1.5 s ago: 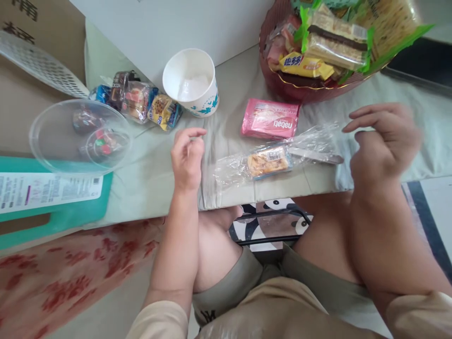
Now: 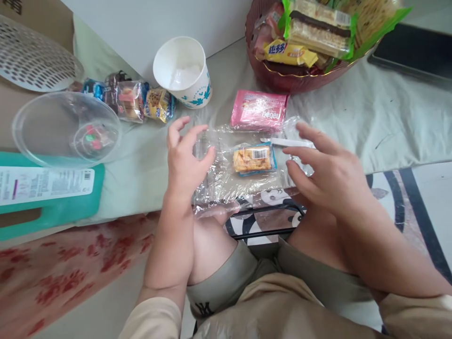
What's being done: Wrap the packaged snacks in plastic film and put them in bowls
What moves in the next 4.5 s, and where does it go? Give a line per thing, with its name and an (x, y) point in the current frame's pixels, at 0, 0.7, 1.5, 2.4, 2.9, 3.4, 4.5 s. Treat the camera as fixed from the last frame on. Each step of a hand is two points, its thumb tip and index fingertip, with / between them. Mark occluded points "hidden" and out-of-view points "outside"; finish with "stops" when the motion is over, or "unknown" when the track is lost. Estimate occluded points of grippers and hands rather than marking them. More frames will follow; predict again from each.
golden pastry snack packet with blue edges: (254, 159) (243, 160) outside (368, 0) outside (363, 7) (363, 7)
sheet of clear plastic film: (247, 168) (248, 174) (260, 170) (260, 170) (260, 170) (260, 170) (253, 171)
left hand: (208, 149)/(205, 127) (217, 168)/(230, 137) (217, 164)/(227, 138) (218, 164)/(228, 140) (218, 164)/(230, 141) (218, 164)/(229, 140) (209, 164)/(223, 141)
right hand: (291, 162)/(280, 156) (258, 165)/(242, 147) outside outside (336, 9)/outside (379, 84)/(376, 56) (304, 190)/(303, 194)

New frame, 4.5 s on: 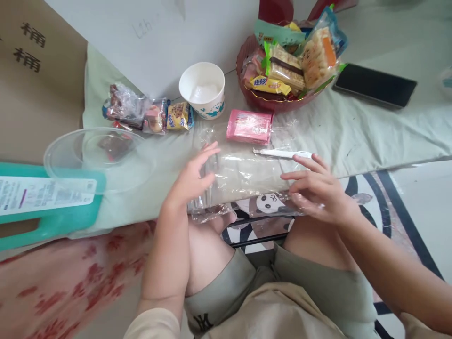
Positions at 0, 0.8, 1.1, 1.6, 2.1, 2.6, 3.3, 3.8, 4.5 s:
sheet of clear plastic film: (247, 177) (258, 155) (255, 169) (258, 170) (268, 170) (266, 175) (217, 228) (248, 189) (237, 179)
left hand: (208, 171)/(220, 151) (199, 167)/(205, 172) (201, 155)/(201, 163) (201, 150)/(203, 154) (227, 162)/(227, 153) (258, 185)/(266, 169) (225, 174)/(237, 173) (226, 156)/(231, 153) (214, 147)/(221, 150)

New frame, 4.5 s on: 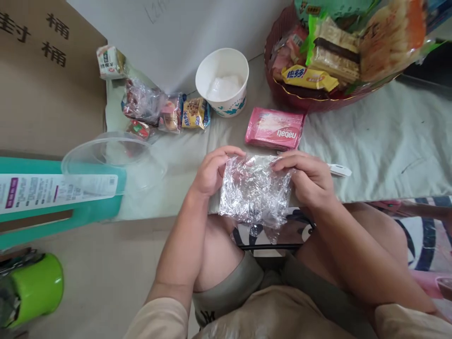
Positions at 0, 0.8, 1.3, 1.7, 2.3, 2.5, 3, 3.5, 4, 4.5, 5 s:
sheet of clear plastic film: (256, 190) (258, 174) (257, 173) (262, 170) (267, 177) (266, 176) (266, 157) (268, 158) (278, 158) (240, 165) (255, 165)
left hand: (233, 154)/(239, 156) (243, 171)/(239, 143) (251, 173)/(252, 159) (251, 165)/(250, 160) (241, 158)/(235, 164) (232, 155)/(239, 167) (230, 155)/(226, 150) (268, 165)/(263, 139) (274, 171)/(267, 152) (249, 172)/(247, 153) (245, 168)/(230, 137)
right hand: (289, 172)/(271, 176) (275, 168)/(279, 143) (273, 169)/(269, 167) (279, 166)/(276, 172) (287, 168)/(281, 167) (301, 162)/(281, 171) (276, 168)/(283, 170) (270, 174)/(264, 171) (272, 167)/(282, 161) (251, 167)/(255, 147) (265, 164)/(263, 153)

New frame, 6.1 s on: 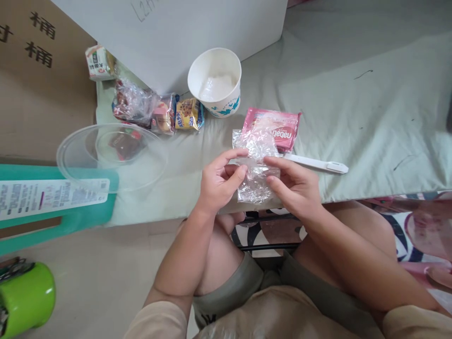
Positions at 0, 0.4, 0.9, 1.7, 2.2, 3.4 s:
sheet of clear plastic film: (256, 165) (254, 161) (253, 171) (215, 76) (210, 91) (207, 84)
clear plastic bowl: (113, 158) (113, 158) (113, 158) (113, 158) (113, 158) (400, 41)
left hand: (250, 166)/(248, 155) (252, 177)/(251, 153) (250, 171)/(251, 169) (180, 157)/(189, 165) (106, 204)/(85, 202) (255, 134)/(243, 96)
right hand: (264, 177)/(258, 162) (267, 174)/(265, 157) (262, 176)/(260, 167) (209, 68)/(213, 73) (201, 89)/(208, 92) (386, 116)/(429, 103)

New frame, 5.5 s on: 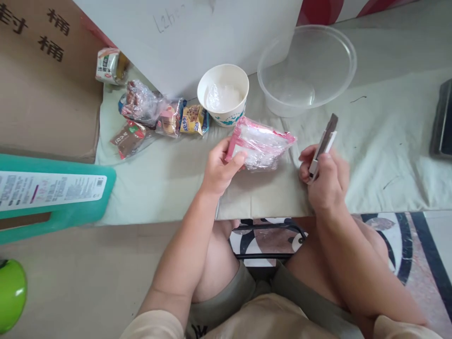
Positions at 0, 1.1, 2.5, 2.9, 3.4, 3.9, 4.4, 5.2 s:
pink Nabati wafer packet: (259, 146) (250, 152) (259, 162) (259, 161) (261, 164) (257, 171) (257, 171) (265, 169)
sheet of clear plastic film: (261, 148) (253, 151) (263, 163) (259, 163) (256, 169) (256, 197) (254, 191) (258, 179)
white utility knife: (323, 147) (297, 147) (323, 161) stops
left hand: (250, 151)/(246, 147) (241, 144)/(232, 159) (202, 149)/(202, 146) (222, 156)/(220, 157) (213, 160)/(216, 160) (220, 220)/(217, 224) (212, 167)/(201, 153) (226, 158)/(234, 149)
right hand: (313, 152)/(294, 158) (303, 155)/(301, 151) (335, 156)/(326, 147) (296, 162)/(288, 161) (299, 179)/(299, 184) (293, 199)/(284, 204) (288, 166)/(288, 151) (271, 185)/(269, 153)

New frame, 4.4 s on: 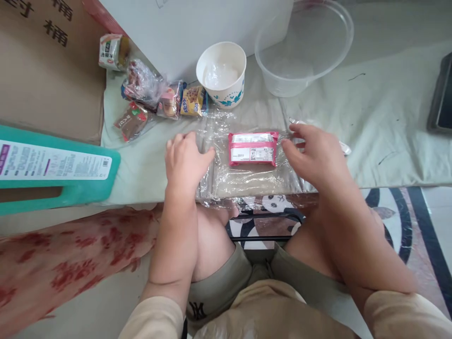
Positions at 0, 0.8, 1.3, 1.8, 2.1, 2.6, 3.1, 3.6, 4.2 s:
pink Nabati wafer packet: (252, 149) (261, 147) (310, 26) (290, 60) stops
sheet of clear plastic film: (251, 169) (253, 153) (253, 153) (253, 153) (253, 153) (253, 153) (246, 152) (258, 156) (262, 156)
left hand: (210, 148)/(199, 133) (223, 137)/(232, 130) (224, 138)/(232, 132) (225, 138)/(233, 133) (225, 137)/(234, 133) (227, 139)/(236, 131) (238, 211)/(257, 190) (254, 201)/(286, 191) (213, 144)/(216, 152)
right hand: (283, 142)/(283, 130) (266, 162)/(265, 130) (296, 57)/(326, 8) unknown

